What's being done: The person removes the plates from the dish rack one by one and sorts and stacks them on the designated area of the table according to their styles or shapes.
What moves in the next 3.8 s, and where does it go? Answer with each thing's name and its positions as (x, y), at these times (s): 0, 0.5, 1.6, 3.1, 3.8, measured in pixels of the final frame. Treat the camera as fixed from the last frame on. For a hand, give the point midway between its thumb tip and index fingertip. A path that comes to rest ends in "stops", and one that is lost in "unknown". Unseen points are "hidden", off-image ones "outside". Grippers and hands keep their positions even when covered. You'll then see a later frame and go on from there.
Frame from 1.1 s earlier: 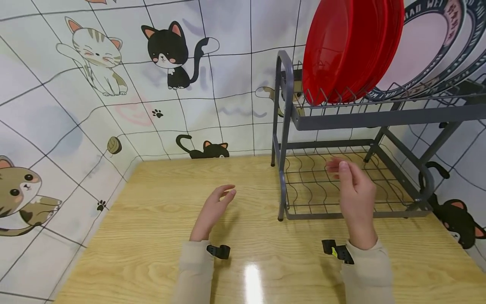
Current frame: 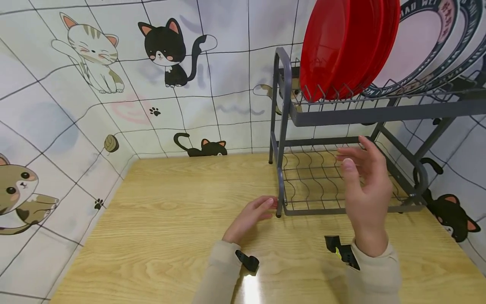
red plate: (325, 44) (325, 44) (325, 44) (328, 44) (346, 33)
right hand: (356, 151) (367, 131) (355, 49) (350, 51) (367, 38)

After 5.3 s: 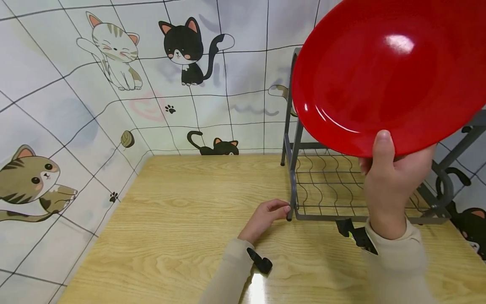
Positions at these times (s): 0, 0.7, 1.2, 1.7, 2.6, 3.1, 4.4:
red plate: hidden (377, 108) (361, 118) (352, 115) (337, 121) (326, 125) (292, 151)
left hand: (293, 208) (292, 209) (292, 209) (292, 208) (292, 208) (271, 188) (254, 175)

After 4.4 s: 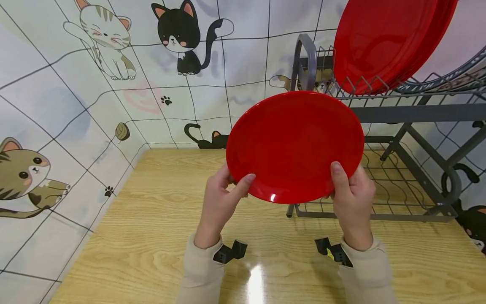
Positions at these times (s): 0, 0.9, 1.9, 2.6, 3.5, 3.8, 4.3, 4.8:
red plate: (295, 147) (289, 155) (281, 156) (274, 156) (270, 154) (264, 152) (249, 144) (244, 144)
left hand: (254, 172) (255, 178) (247, 175) (240, 168) (234, 164) (230, 163) (219, 157) (219, 155)
right hand: (334, 164) (330, 165) (321, 166) (313, 169) (312, 166) (318, 162) (345, 154) (383, 152)

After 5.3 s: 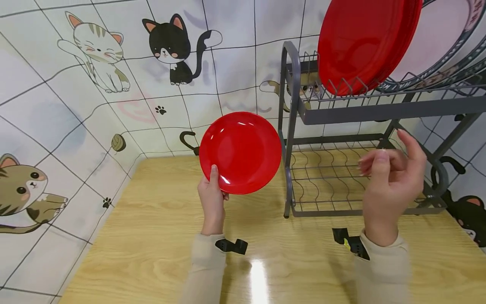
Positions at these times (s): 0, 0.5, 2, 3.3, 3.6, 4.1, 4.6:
red plate: (240, 153) (243, 160) (240, 168) (245, 173) (245, 173) (242, 173) (246, 174)
red plate: (360, 39) (360, 39) (360, 39) (351, 35) (354, 35) (357, 33) (370, 26)
left hand: (220, 167) (227, 172) (241, 184) stops
right hand: (394, 145) (412, 124) (395, 39) (383, 33) (387, 40) (388, 48) (390, 40)

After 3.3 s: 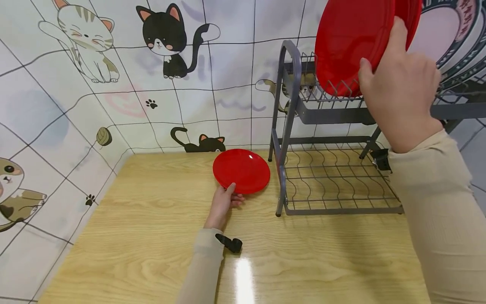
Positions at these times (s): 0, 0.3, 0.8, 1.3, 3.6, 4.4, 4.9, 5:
red plate: (355, 37) (358, 37) (360, 36) (375, 29) hidden (383, 65) (373, 98) (369, 103)
left hand: (238, 185) (238, 185) (237, 184) (235, 182) (219, 179) (221, 161) (223, 158) (222, 157)
right hand: (385, 37) (387, 45) (387, 53) (391, 45) unknown

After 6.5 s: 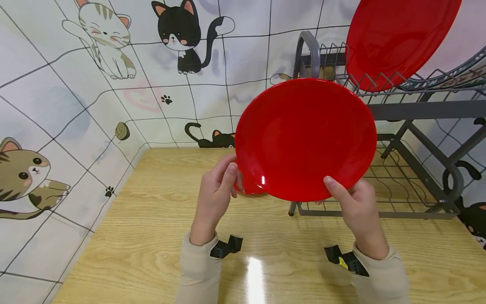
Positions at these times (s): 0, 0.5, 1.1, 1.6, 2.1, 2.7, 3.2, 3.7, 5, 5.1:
red plate: (305, 139) (282, 168) (281, 170) (283, 170) (277, 170) (272, 170) (265, 169) (255, 164) (240, 158) (241, 158)
left hand: (244, 162) (244, 165) (243, 166) (246, 170) (241, 169) (236, 166) (230, 163) (222, 160) (216, 160) (216, 160)
right hand: (330, 179) (327, 175) (325, 175) (328, 172) (321, 174) (316, 171) (324, 171) (338, 165) (443, 75) (448, 69)

